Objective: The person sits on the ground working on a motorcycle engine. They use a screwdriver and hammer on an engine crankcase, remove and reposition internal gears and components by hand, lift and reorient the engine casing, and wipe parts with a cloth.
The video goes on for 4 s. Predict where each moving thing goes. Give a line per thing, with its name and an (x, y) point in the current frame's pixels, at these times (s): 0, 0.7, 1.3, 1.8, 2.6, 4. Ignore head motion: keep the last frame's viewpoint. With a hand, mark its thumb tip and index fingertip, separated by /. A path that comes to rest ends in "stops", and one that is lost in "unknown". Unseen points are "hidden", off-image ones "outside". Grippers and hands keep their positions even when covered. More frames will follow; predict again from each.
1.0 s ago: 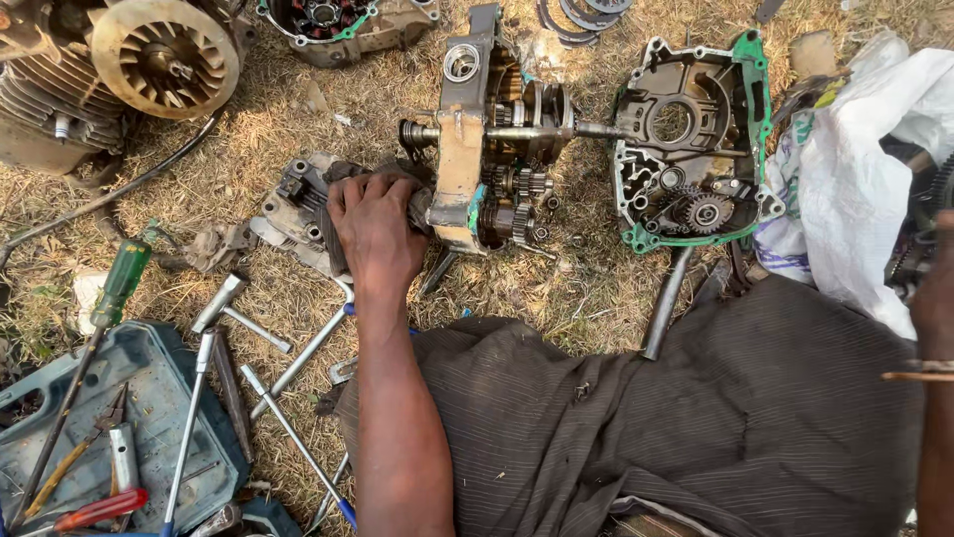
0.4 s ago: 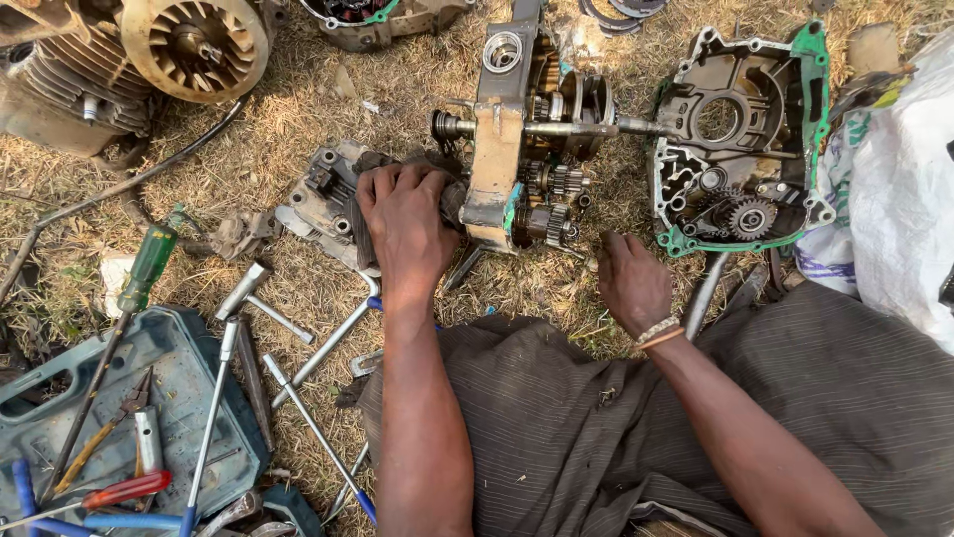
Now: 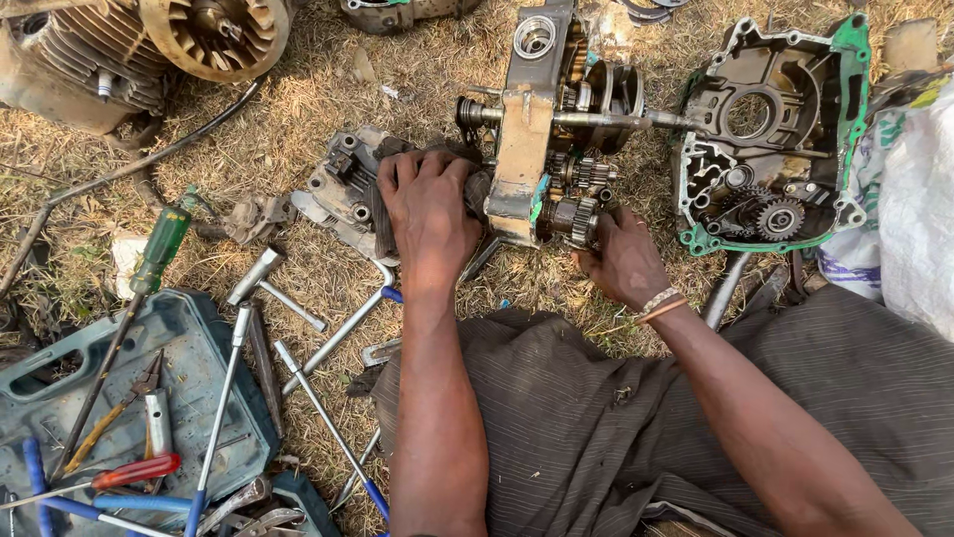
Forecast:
long thin bolt: (600, 254) (621, 269) hidden hidden hidden hidden
right hand: (584, 258)/(600, 227) (652, 266)/(652, 248) (726, 271)/(731, 263) (625, 302)/(625, 277) (592, 264)/(588, 260) (599, 269)/(597, 271)

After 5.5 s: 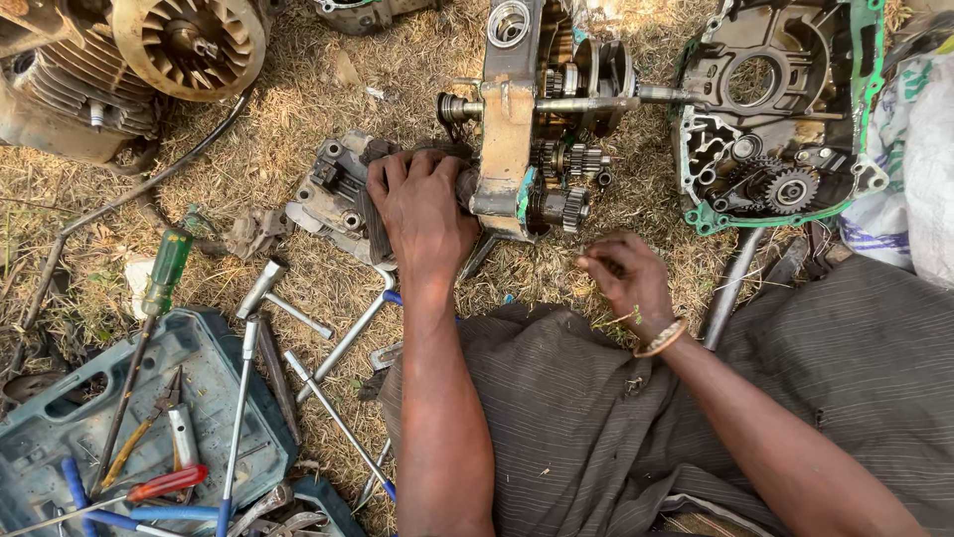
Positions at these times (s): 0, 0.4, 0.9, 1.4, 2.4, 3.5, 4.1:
right hand: (582, 252)/(587, 245) (593, 184)/(615, 167) (590, 192)/(601, 179) (928, 220)/(944, 212) (616, 239)/(620, 238) (769, 253)/(755, 251) (751, 209)/(756, 198)

